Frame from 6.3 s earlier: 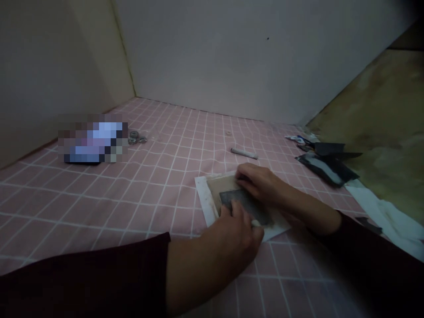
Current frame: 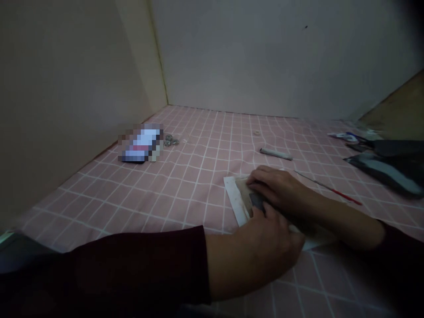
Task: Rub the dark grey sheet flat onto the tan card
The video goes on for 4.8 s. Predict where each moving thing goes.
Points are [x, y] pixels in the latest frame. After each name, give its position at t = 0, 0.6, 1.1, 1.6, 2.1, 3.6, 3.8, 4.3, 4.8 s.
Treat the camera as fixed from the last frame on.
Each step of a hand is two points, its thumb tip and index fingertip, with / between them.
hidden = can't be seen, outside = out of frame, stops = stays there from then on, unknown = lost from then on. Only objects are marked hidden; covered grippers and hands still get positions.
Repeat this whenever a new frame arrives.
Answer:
small ring: hidden hidden hidden [280, 188] [283, 189] [282, 183] [282, 183] [295, 174] [282, 184]
right hand: [260, 183]/[258, 188] [269, 183]/[269, 188] [270, 183]/[268, 189] [284, 186]/[277, 183] [286, 191]/[280, 185] [287, 183]/[283, 179] [288, 183]/[283, 180] [296, 174]/[293, 172] [283, 185]/[283, 188]

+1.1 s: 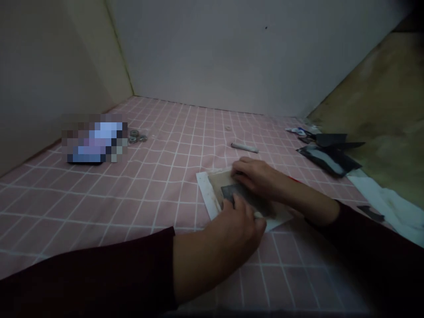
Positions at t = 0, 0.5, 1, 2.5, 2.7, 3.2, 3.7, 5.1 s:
small ring: hidden [246, 180] [249, 180] [248, 175] [248, 175] [259, 166] [249, 176] [249, 174]
right hand: [240, 176]/[238, 181] [250, 177]/[244, 176] [251, 182]/[246, 177] [252, 175]/[249, 172] [253, 175]/[249, 172] [259, 166]/[257, 164] [250, 177]/[250, 180] [247, 174]/[247, 173]

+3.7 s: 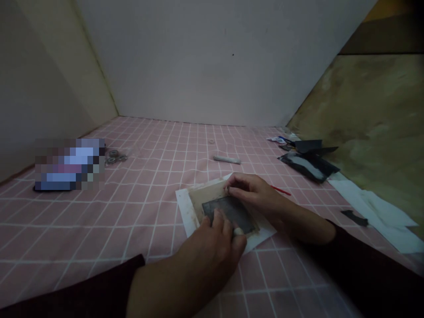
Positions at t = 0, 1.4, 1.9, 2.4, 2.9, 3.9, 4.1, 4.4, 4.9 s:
small ring: [227, 190] [225, 188] [213, 191] hidden hidden hidden hidden hidden hidden
left hand: [234, 245]/[234, 236] [233, 249]/[232, 241] [235, 248]/[232, 239] [235, 245]/[232, 242] [235, 245]/[231, 242] [235, 248]/[230, 245] [233, 248]/[230, 240] stops
right hand: [228, 190]/[228, 194] [223, 188]/[224, 187] [214, 194]/[214, 192] [202, 193]/[202, 195] [204, 193]/[205, 199] [213, 188]/[214, 195] [206, 193]/[203, 197] [209, 193]/[209, 194] [204, 196]/[206, 200]

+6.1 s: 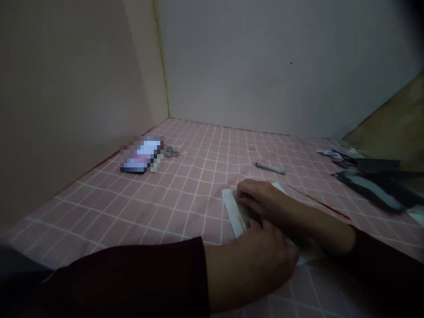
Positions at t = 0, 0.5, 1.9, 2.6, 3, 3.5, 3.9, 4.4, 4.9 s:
right hand: [249, 197]/[250, 202] [251, 198]/[253, 203] [264, 197]/[259, 197] [257, 204]/[255, 203] [249, 199]/[251, 204] [256, 196]/[260, 201] [252, 197]/[256, 203] [258, 195]/[259, 201] [254, 197]/[258, 202]

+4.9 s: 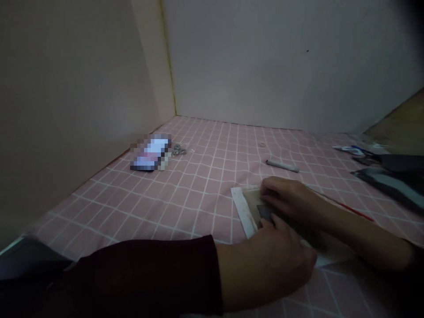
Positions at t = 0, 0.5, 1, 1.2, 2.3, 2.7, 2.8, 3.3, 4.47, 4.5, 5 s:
right hand: [265, 195]/[269, 201] [265, 196]/[265, 202] [267, 195]/[268, 200] [271, 194]/[269, 199] [271, 197]/[275, 199] [274, 196]/[276, 201] [274, 195]/[275, 201] [267, 195]/[266, 201] [272, 195]/[273, 199] [270, 195]/[270, 199] [263, 194]/[263, 200]

